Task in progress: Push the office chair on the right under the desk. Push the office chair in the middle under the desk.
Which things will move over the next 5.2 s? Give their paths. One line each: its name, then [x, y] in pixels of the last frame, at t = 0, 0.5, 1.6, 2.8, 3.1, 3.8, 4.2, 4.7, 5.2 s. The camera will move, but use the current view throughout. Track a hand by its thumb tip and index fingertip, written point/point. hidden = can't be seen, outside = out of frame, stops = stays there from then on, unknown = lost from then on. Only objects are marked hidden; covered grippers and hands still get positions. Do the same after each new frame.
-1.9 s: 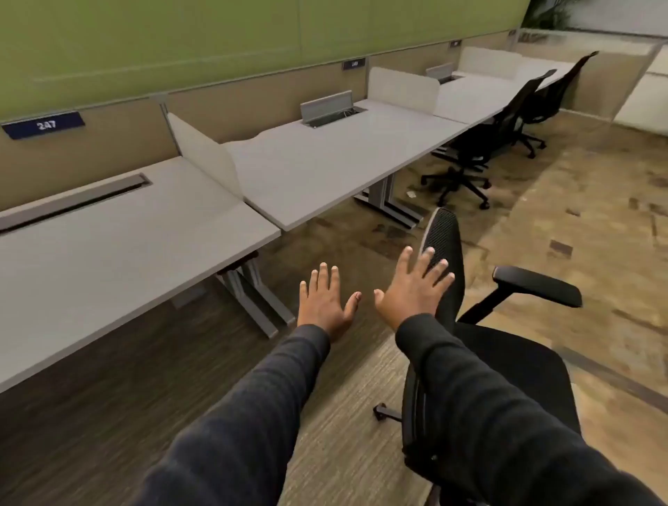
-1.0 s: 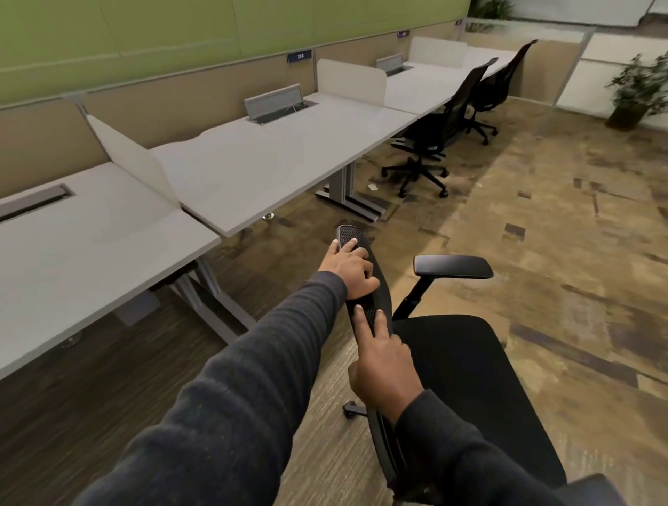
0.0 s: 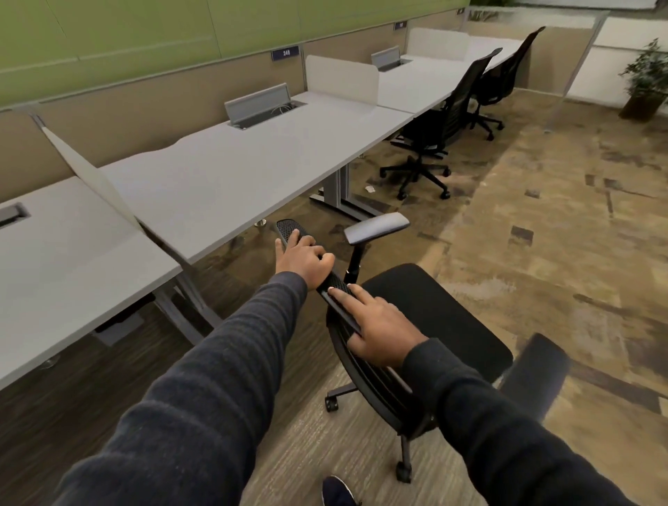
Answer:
black mesh-back office chair: [412, 339] [371, 248] [360, 186] [325, 173] [328, 174] [262, 292] stops
left hand: [327, 254]/[325, 257] [326, 211]/[322, 220] [320, 176]/[308, 193] [293, 158]/[289, 178] [297, 174]/[275, 173] [236, 370]/[179, 378] outside unknown
right hand: [353, 334]/[332, 284] [364, 251]/[356, 220] [368, 164]/[374, 170] [334, 139]/[329, 145] [323, 158]/[318, 152] [266, 332]/[242, 302] outside outside unknown

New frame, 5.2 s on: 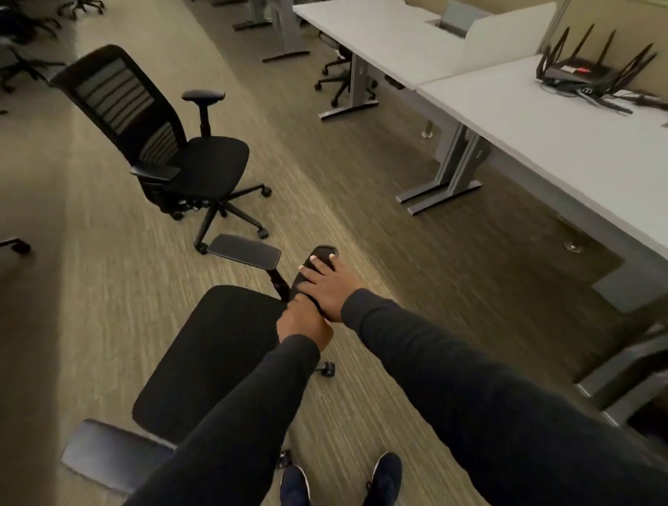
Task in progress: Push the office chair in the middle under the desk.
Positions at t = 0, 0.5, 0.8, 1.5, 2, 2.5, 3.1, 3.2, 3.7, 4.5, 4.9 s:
black mesh-back office chair: [245, 349] [247, 341] [259, 328] [312, 270] [375, 207] [410, 175] [434, 149] [441, 147] [457, 145] [270, 108] [270, 108]
left hand: [323, 320]/[304, 304] [345, 319]/[325, 296] [359, 320]/[342, 293] [377, 289]/[381, 276] [405, 238]/[412, 224] [398, 183]/[407, 175] [411, 119]/[413, 116] [414, 117]/[417, 112] [436, 108]/[440, 103] [391, 113]/[402, 91] [319, 98]/[322, 76]
right hand: [311, 297]/[298, 281] [327, 286]/[326, 285] [347, 286]/[343, 282] [380, 284]/[393, 266] [410, 232]/[425, 224] [418, 194]/[438, 191] [446, 158]/[465, 156] [451, 154]/[470, 153] [474, 146]/[494, 142] [434, 125]/[461, 108] [349, 107]/[369, 90]

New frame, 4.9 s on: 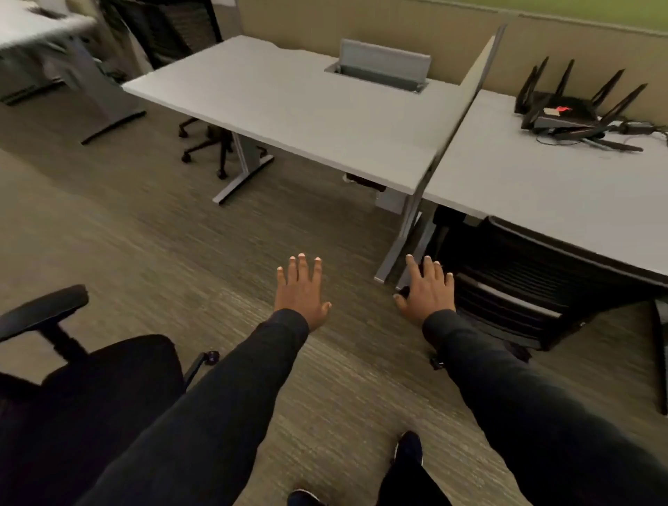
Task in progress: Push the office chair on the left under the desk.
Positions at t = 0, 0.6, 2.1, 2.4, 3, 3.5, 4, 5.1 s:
black mesh-back office chair: [89, 412] [89, 412] outside outside outside outside [19, 426] [158, 266]
left hand: [332, 300]/[315, 255] [169, 322]/[138, 288] outside outside outside outside outside [41, 208]/[33, 216]
right hand: [394, 294]/[413, 255] [227, 311]/[230, 268] outside outside outside outside outside [27, 246]/[96, 249]

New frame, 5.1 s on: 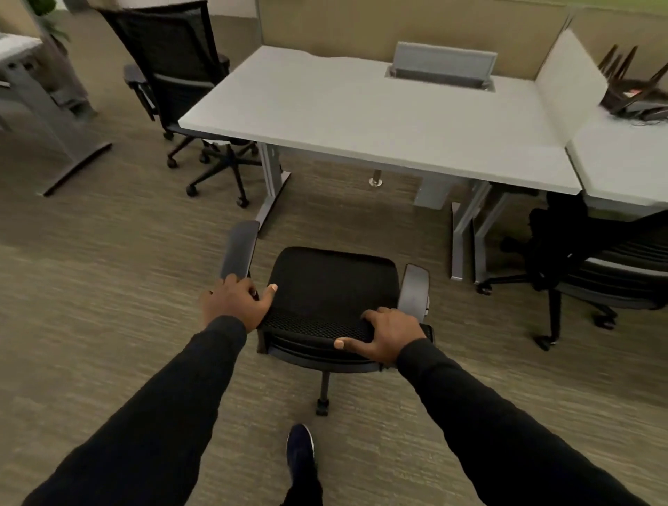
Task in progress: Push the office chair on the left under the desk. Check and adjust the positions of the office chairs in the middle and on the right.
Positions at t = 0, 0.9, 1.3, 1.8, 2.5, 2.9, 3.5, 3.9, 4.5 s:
black mesh-back office chair: [329, 318] [349, 184] [346, 162] [352, 154] [369, 155] [375, 158] [332, 229] stops
left hand: [274, 287]/[254, 299] [309, 160]/[294, 170] [317, 135]/[302, 142] [333, 129]/[317, 135] [350, 130]/[332, 137] [351, 135]/[333, 140] [447, 155]/[425, 155] [546, 173]/[519, 168] outside/[633, 174]
right hand: [336, 343]/[362, 321] [354, 185]/[375, 190] [356, 157]/[378, 163] [368, 148]/[389, 156] [388, 149]/[407, 156] [392, 148]/[409, 155] [473, 159]/[488, 157] [566, 173]/[586, 168] outside

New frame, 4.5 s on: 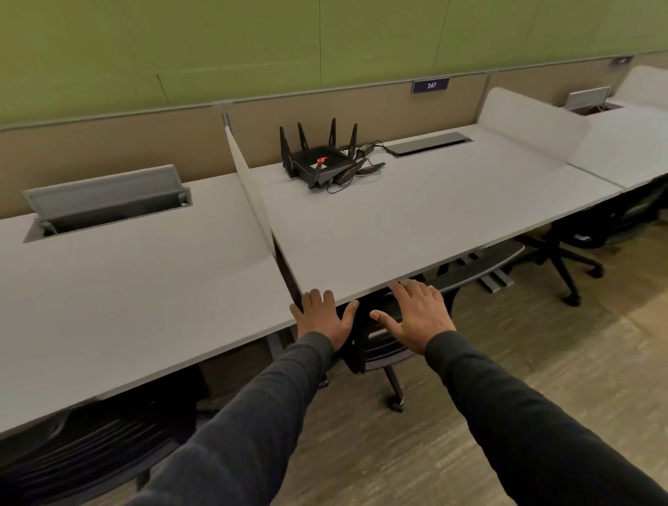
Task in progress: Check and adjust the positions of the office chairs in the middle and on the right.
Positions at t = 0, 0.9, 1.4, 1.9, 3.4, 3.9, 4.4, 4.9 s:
black mesh-back office chair: [402, 323] [388, 317] [384, 327] [401, 329] [429, 307] [417, 306] stops
left hand: [353, 303]/[327, 297] [424, 274]/[389, 285] [427, 274]/[399, 293] [464, 277]/[439, 294] [481, 241]/[454, 253] [550, 219]/[516, 227] [626, 195]/[593, 194] [661, 161]/[628, 164]
right hand: [374, 310]/[391, 283] [506, 252]/[516, 243] [498, 243]/[503, 245] [529, 246]/[532, 247] [548, 218]/[550, 220] [588, 217]/[578, 202] [645, 192]/[640, 179] outside

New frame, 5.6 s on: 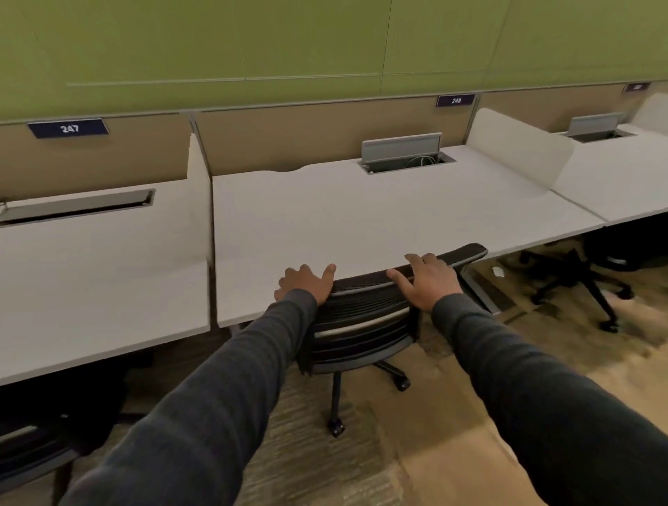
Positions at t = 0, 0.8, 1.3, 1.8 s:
black mesh-back office chair: [363, 318] [399, 308] [441, 309] [472, 291]
left hand: [333, 266]/[303, 274] [349, 264]/[320, 280] [401, 265]/[365, 280] [434, 248]/[398, 261]
right hand: [389, 270]/[409, 259] [454, 245]/[466, 252] [497, 240]/[505, 249] [522, 229]/[532, 238]

